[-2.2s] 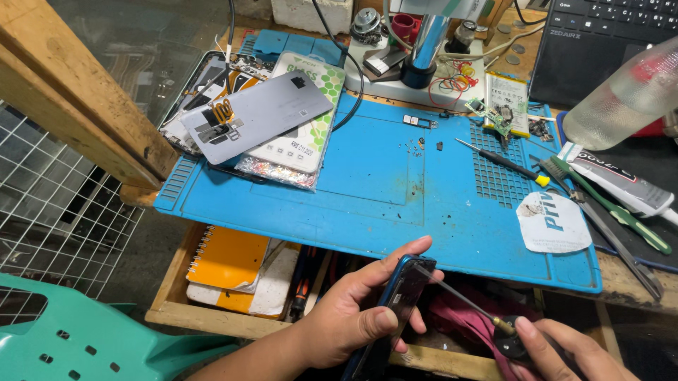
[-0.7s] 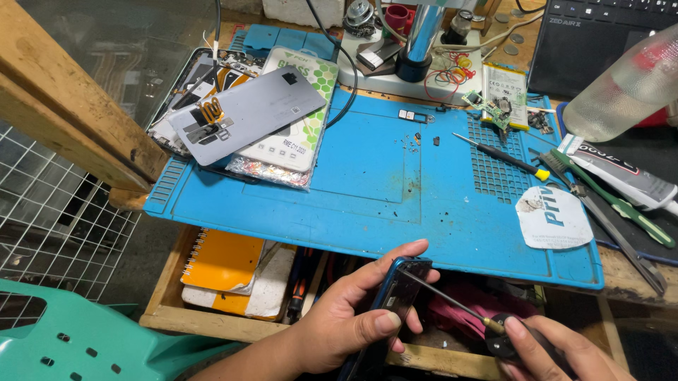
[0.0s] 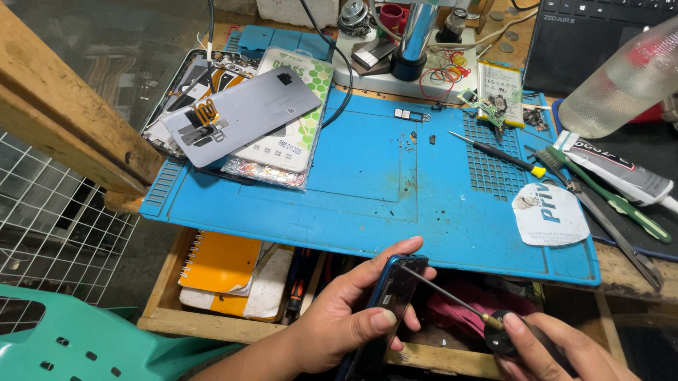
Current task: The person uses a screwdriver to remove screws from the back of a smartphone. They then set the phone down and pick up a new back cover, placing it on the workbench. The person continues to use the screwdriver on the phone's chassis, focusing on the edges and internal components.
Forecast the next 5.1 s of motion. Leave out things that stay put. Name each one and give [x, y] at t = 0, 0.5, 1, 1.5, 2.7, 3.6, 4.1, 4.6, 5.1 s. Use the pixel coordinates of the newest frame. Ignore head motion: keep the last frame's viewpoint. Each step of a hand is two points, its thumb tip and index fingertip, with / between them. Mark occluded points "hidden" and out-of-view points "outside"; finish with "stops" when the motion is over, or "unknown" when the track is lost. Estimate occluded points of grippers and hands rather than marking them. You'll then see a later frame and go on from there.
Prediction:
black electric screwdriver with brass chuck: [497, 328] [487, 333] [488, 329] [479, 332] [498, 329] [485, 332] [488, 327] [481, 341] [473, 332]
left hand: [388, 317]/[413, 242] [390, 317]/[413, 242] [388, 318]/[412, 241] [383, 314]/[409, 241] [389, 323]/[413, 243] [388, 322]/[413, 244] [385, 323]/[413, 243] [385, 323]/[412, 243] [385, 298]/[415, 250]
right hand: [505, 347]/[506, 313] [500, 356]/[499, 324] [499, 351]/[498, 318] [489, 352]/[490, 321] [503, 353]/[502, 316] [492, 352]/[495, 321] [493, 355]/[497, 317] [488, 362]/[489, 331] [477, 359]/[481, 323]

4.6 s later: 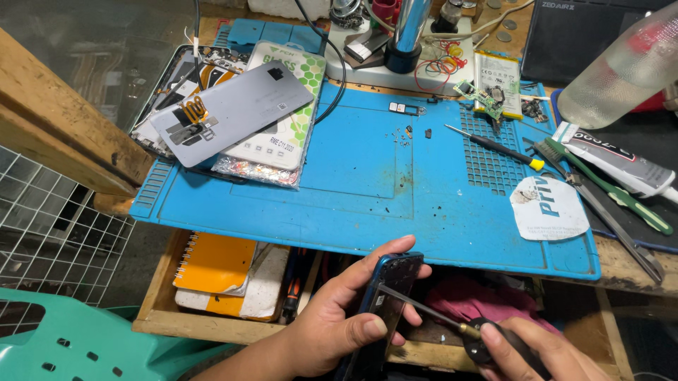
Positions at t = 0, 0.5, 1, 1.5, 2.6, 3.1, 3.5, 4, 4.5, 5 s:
blue-edged smartphone chassis: [380, 316] [387, 319] [388, 326] [386, 327] [381, 320] [362, 327] [363, 314] [369, 309] stops
black electric screwdriver with brass chuck: [478, 338] [470, 328] [471, 333] [483, 334] [460, 321] [482, 325] [450, 330] [433, 338] stops
left hand: [377, 326]/[406, 241] [378, 299]/[409, 249] [392, 290]/[411, 264] [394, 290]/[411, 268] [380, 280]/[395, 258] [357, 305]/[392, 249] [312, 317]/[365, 219] [372, 301]/[365, 221] [359, 292]/[365, 224] [360, 291]/[366, 223]
right hand: [486, 358]/[486, 328] [475, 355]/[478, 319] [478, 348]/[482, 323] [486, 348]/[496, 321] [465, 347]/[468, 313] [476, 338]/[488, 307] [464, 328]/[466, 323] [449, 329]/[457, 331] [448, 329]/[454, 332] [443, 333]/[452, 330]

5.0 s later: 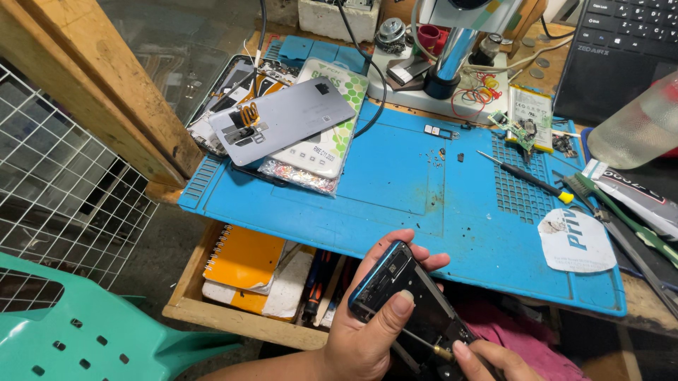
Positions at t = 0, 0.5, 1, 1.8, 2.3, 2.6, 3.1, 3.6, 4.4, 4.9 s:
black electric screwdriver with brass chuck: [448, 358] [450, 355] [453, 356] [455, 360] [455, 362] [454, 362] [456, 357] [458, 354] stops
left hand: [406, 295]/[408, 233] [403, 293]/[406, 233] [406, 301]/[403, 234] [411, 306]/[406, 236] [414, 314]/[408, 237] [416, 318]/[407, 238] [415, 309]/[406, 237] [415, 302]/[408, 238] [418, 307]/[409, 240] [418, 307]/[411, 241]
right hand: [461, 354]/[471, 352] [468, 363]/[463, 346] [468, 367]/[469, 353] [470, 353]/[475, 355] [468, 349]/[473, 356] [467, 351]/[471, 355] [471, 352]/[478, 354] stops

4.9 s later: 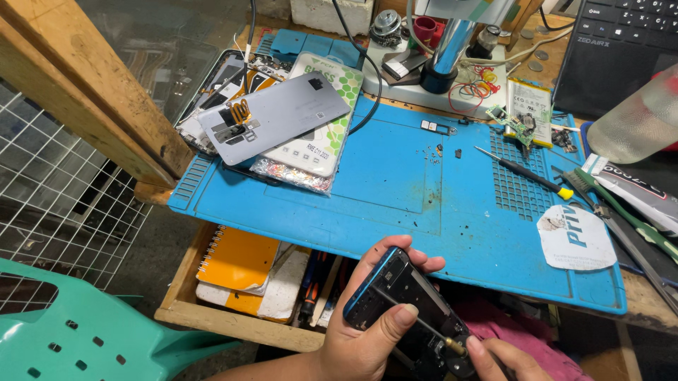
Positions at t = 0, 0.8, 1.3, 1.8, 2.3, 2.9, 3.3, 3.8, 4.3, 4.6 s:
left hand: [412, 308]/[406, 239] [414, 307]/[405, 237] [410, 304]/[403, 237] [409, 304]/[404, 240] [410, 307]/[404, 239] [414, 311]/[405, 242] [411, 314]/[403, 242] [412, 317]/[401, 241] [411, 326]/[400, 242] [408, 361]/[400, 241]
right hand: [471, 347]/[479, 346] [473, 360]/[471, 336] [473, 363]/[473, 344] [472, 350]/[481, 329] [474, 344]/[479, 349] [472, 344]/[476, 354] [478, 341]/[480, 349] [474, 345]/[480, 346] [481, 346]/[485, 345] [467, 347]/[469, 355]

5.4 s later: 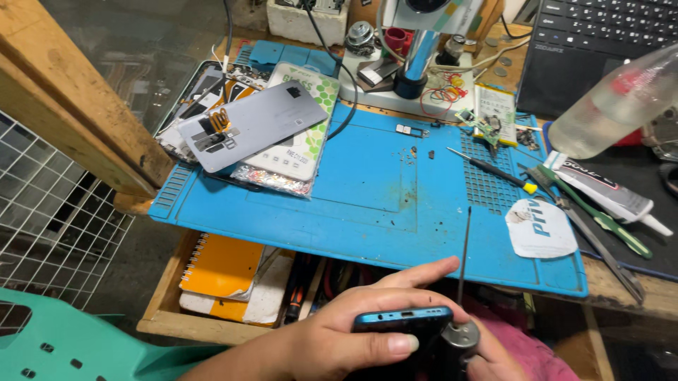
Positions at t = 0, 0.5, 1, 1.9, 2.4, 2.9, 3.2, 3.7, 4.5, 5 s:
blue-edged smartphone chassis: [405, 337] [426, 350] [430, 352] [395, 347] [352, 317] [351, 321] [350, 323] [354, 323] [358, 322] [360, 323]
black electric screwdriver with brass chuck: [460, 334] [461, 303] [461, 302] [439, 336] [448, 319] [414, 352] stops
left hand: [412, 351]/[449, 316] [426, 368]/[476, 334] [429, 371]/[472, 331] [404, 351]/[449, 314] [324, 305]/[344, 233] [348, 309]/[344, 244] [345, 307]/[343, 247] [349, 302]/[349, 248] [359, 307]/[351, 248] [361, 309]/[350, 248]
right hand: [464, 348]/[438, 307] [513, 295]/[490, 260] [485, 248]/[465, 243] outside/[419, 321] [471, 356]/[445, 296] [429, 350]/[440, 350] [426, 356]/[436, 348] [430, 357]/[437, 342] [430, 366]/[431, 342] [431, 365]/[432, 343]

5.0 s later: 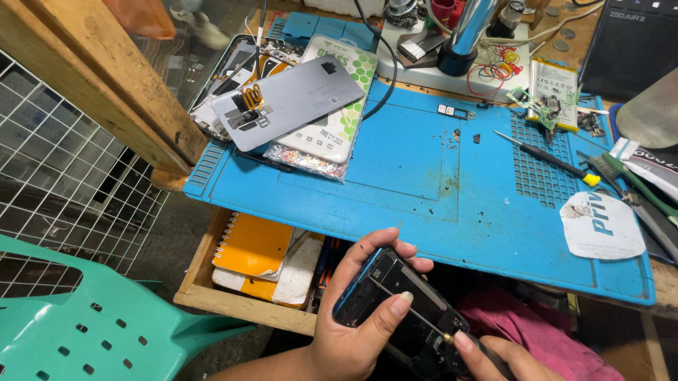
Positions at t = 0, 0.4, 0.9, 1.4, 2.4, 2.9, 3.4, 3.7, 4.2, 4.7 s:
black electric screwdriver with brass chuck: [452, 343] [451, 343] [453, 338] [450, 344] [453, 344] [452, 344] [462, 349] [496, 344] [508, 341] [504, 340]
left hand: [405, 300]/[395, 235] [405, 301]/[395, 235] [406, 302]/[394, 231] [405, 299]/[397, 232] [404, 295]/[402, 233] [404, 293]/[403, 245] [408, 300]/[400, 230] [415, 311]/[425, 246] [416, 298]/[431, 248] [416, 296]/[432, 250]
right hand: [467, 360]/[470, 338] [472, 361]/[460, 335] [473, 364]/[464, 337] [479, 365]/[458, 339] [477, 364]/[460, 338] [469, 357]/[463, 332] [476, 362]/[484, 318] [519, 362]/[524, 319] stops

